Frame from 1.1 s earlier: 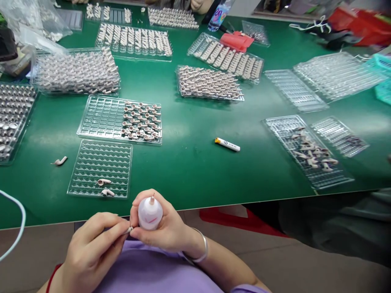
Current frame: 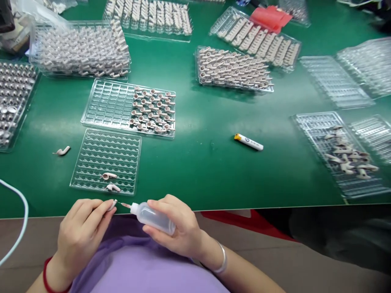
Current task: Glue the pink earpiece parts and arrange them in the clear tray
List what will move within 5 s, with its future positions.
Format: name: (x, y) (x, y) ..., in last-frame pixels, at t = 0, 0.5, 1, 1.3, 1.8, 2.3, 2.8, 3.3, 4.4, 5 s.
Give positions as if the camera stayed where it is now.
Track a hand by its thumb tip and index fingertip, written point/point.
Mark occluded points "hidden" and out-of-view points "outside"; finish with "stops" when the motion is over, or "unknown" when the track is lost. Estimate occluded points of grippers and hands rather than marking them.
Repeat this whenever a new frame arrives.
translucent glue squeeze bottle: (153, 217) (152, 217) (163, 209) (143, 238) (139, 235) (137, 235) (137, 235) (164, 223) (191, 181) (191, 181)
pink earpiece shell: (112, 205) (113, 205) (115, 216) (124, 224) (126, 219) (126, 218) (127, 218) (126, 226) (124, 122) (126, 125)
left hand: (109, 209)/(114, 202) (108, 210)/(114, 203) (111, 221)/(117, 212) (128, 228)/(131, 228) (130, 221)/(133, 226) (132, 219)/(133, 222) (131, 220)/(132, 220) (130, 230)/(130, 227) (121, 122)/(124, 125) (110, 175)/(105, 178)
right hand: (148, 227)/(149, 205) (146, 226)/(147, 203) (152, 224)/(157, 193) (141, 232)/(142, 224) (143, 226)/(141, 225) (143, 226)/(140, 225) (142, 226)/(140, 224) (146, 231)/(158, 210) (178, 189)/(182, 173) (176, 189)/(183, 173)

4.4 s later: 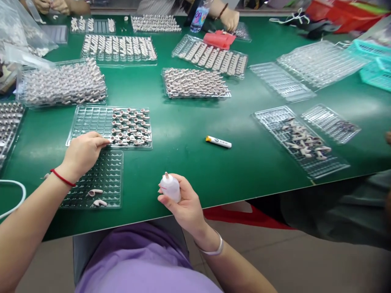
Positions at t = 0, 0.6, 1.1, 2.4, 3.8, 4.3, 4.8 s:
translucent glue squeeze bottle: (170, 188) (170, 189) (166, 191) (136, 231) (128, 253) (129, 249) (128, 250)
pink earpiece shell: (95, 192) (98, 192) (90, 200) (102, 221) (117, 238) (119, 234) (118, 233)
left hand: (105, 143)/(109, 145) (98, 193)/(95, 197) (89, 200)/(93, 198) (98, 232)/(100, 226) (120, 242)/(124, 245) (121, 237)/(125, 241) (121, 236)/(125, 238)
right hand: (159, 197)/(163, 182) (158, 198)/(163, 182) (155, 201)/(160, 183) (135, 243)/(128, 221) (132, 243)/(124, 238) (131, 238)/(126, 236) (131, 239)/(125, 236)

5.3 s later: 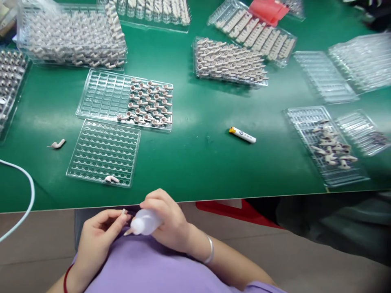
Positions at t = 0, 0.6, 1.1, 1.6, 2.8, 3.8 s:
translucent glue squeeze bottle: (146, 222) (184, 185) (186, 184) (184, 185) (152, 212) (158, 208)
pink earpiece shell: (124, 213) (126, 154) (122, 104) stops
pink earpiece shell: (112, 179) (112, 179) (112, 179) (113, 178) (114, 199) (113, 205)
left hand: (129, 217)/(128, 217) (124, 167)/(125, 165) (124, 98)/(119, 105) (117, 179)/(112, 175) (105, 206)/(112, 200) (106, 212)/(112, 201)
right hand: (141, 215)/(141, 207) (168, 196)/(176, 178) (167, 194)/(176, 180) (167, 198)/(170, 175) (148, 221)/(145, 199) (152, 221)/(154, 193)

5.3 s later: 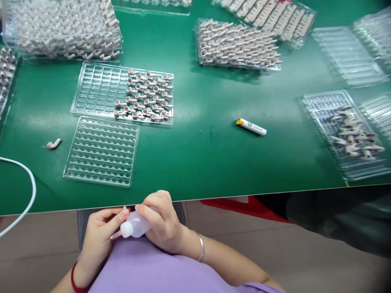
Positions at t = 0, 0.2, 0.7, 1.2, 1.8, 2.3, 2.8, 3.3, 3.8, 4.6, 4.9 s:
translucent glue squeeze bottle: (136, 224) (166, 208) (209, 162) (213, 158) (212, 163) (195, 157) hidden hidden hidden (202, 171) (202, 171)
pink earpiece shell: (125, 210) (122, 219) (118, 160) (115, 92) (115, 98) stops
pink earpiece shell: hidden hidden hidden hidden (45, 143) (75, 177) (32, 100) hidden hidden hidden hidden
purple utility knife: hidden hidden hidden hidden hidden hidden hidden hidden hidden (50, 199) (74, 224)
left hand: (128, 212)/(130, 214) (125, 223)/(126, 221) (119, 159)/(122, 157) (115, 90)/(120, 94) (54, 146)/(47, 146) (82, 181)/(82, 175) (49, 115)/(60, 103) (89, 134)/(90, 128) (86, 132)/(88, 128) (26, 217)/(50, 202) (54, 253)/(76, 233)
right hand: (143, 213)/(136, 212) (146, 218)/(156, 195) (186, 167)/(195, 152) (190, 162)/(196, 149) (188, 164)/(196, 152) (175, 162)/(187, 147) outside outside unknown

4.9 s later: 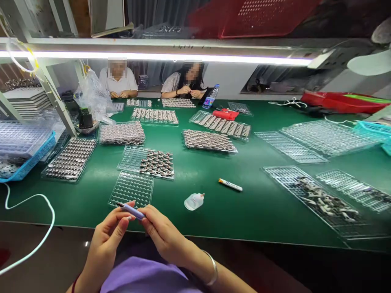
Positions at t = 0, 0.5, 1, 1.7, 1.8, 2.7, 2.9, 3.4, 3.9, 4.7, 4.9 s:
pink earpiece shell: hidden (138, 233) (134, 234) (133, 235) (133, 234) (132, 237) stops
purple utility knife: (133, 212) (137, 220) (157, 220) (149, 225) (149, 228) (141, 238) stops
left hand: (127, 219)/(134, 216) (137, 233)/(144, 230) (134, 242)/(138, 227) (135, 242)/(140, 235) (134, 242)/(139, 233) (134, 245)/(139, 235) (134, 245)/(139, 236) (132, 245)/(137, 237) stops
right hand: (142, 221)/(130, 214) (146, 230)/(140, 236) (146, 234)/(142, 221) (155, 232)/(141, 221) (156, 234)/(141, 225) (150, 246)/(133, 227) (150, 245)/(132, 228) stops

